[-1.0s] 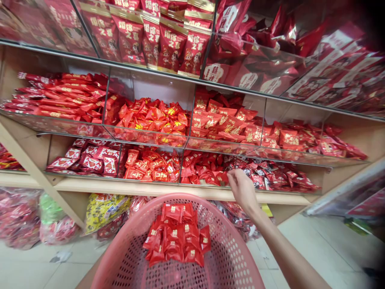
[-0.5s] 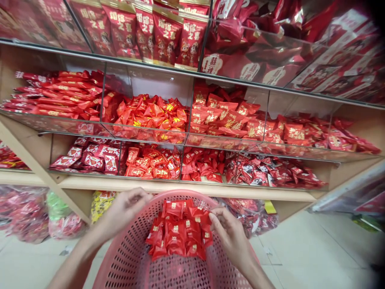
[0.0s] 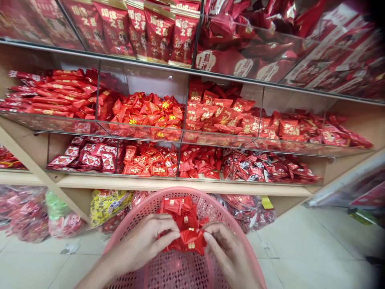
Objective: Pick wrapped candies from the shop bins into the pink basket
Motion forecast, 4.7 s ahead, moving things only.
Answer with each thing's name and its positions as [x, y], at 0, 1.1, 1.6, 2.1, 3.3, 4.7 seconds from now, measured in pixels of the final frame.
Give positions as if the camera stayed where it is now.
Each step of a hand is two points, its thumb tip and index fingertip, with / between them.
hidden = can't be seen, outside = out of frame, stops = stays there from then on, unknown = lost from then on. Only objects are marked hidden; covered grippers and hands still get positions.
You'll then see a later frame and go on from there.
red candy packet with gold label: [192, 238] [206, 246] [205, 218] hidden [204, 219] [204, 219]
right hand: [207, 236]/[205, 242] [206, 259]/[204, 240] [206, 221]/[210, 216] unknown

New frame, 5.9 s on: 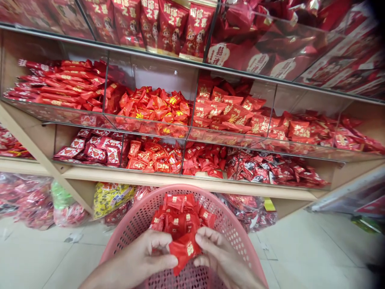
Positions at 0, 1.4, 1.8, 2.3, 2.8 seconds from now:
red candy packet with gold label: [185, 250] [202, 208] stops
left hand: [178, 259]/[175, 271] [161, 264]/[164, 270] [160, 259]/[161, 269] [157, 258]/[159, 269] [158, 255]/[159, 266]
right hand: [197, 236]/[194, 240] [202, 200]/[198, 201] [208, 211]/[207, 209] [216, 222]/[204, 207] [212, 222]/[204, 207]

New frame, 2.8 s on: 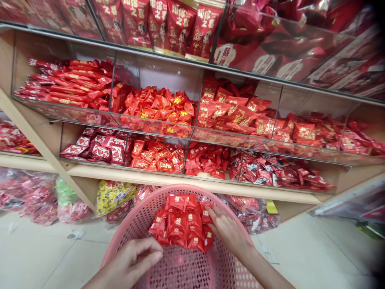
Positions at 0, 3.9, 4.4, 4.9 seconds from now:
right hand: [215, 222]/[206, 208] [199, 208]/[206, 195] [169, 262]/[166, 245] [173, 251]/[168, 241]

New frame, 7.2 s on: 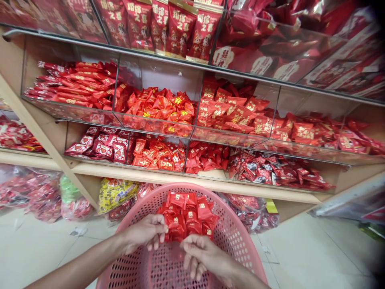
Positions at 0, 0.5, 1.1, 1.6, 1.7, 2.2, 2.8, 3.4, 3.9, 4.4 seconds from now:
red candy packet with gold label: [175, 226] [176, 216] [176, 216] [176, 216] [176, 216] [178, 215] [177, 215] hidden hidden hidden
left hand: [172, 227]/[165, 231] [175, 220]/[168, 223] [165, 250]/[167, 251] unknown
right hand: [182, 243]/[183, 250] [183, 250]/[184, 253] [177, 253]/[172, 252] [178, 245]/[173, 242] [177, 245]/[173, 242] [174, 244]/[171, 240] [175, 244]/[169, 239] [174, 249]/[169, 246] [174, 254]/[167, 246] [174, 256]/[168, 243]

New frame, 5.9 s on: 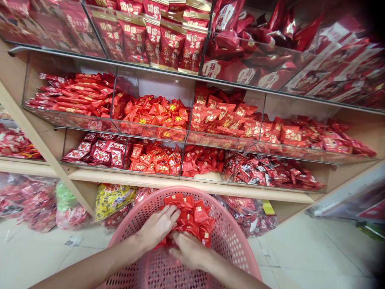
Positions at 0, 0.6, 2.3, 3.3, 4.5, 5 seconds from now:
pink perforated plastic basket: [180, 254] [180, 254] [178, 240] [176, 252] stops
red candy packet with gold label: hidden hidden hidden [174, 199] [155, 222] [156, 220]
left hand: [168, 221]/[178, 214] [127, 200]/[127, 199] [129, 204]/[131, 203] [169, 205]/[166, 216] [155, 229]/[158, 217] unknown
right hand: [172, 252]/[170, 241] [173, 255]/[170, 245] [202, 168]/[205, 172] [200, 198]/[195, 187] [155, 225]/[162, 228] [162, 224]/[162, 230]

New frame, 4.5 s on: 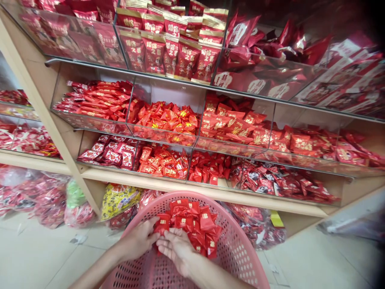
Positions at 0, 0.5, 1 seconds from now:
right hand: [162, 227]/[169, 231] [168, 227]/[168, 233] [171, 229]/[170, 233]

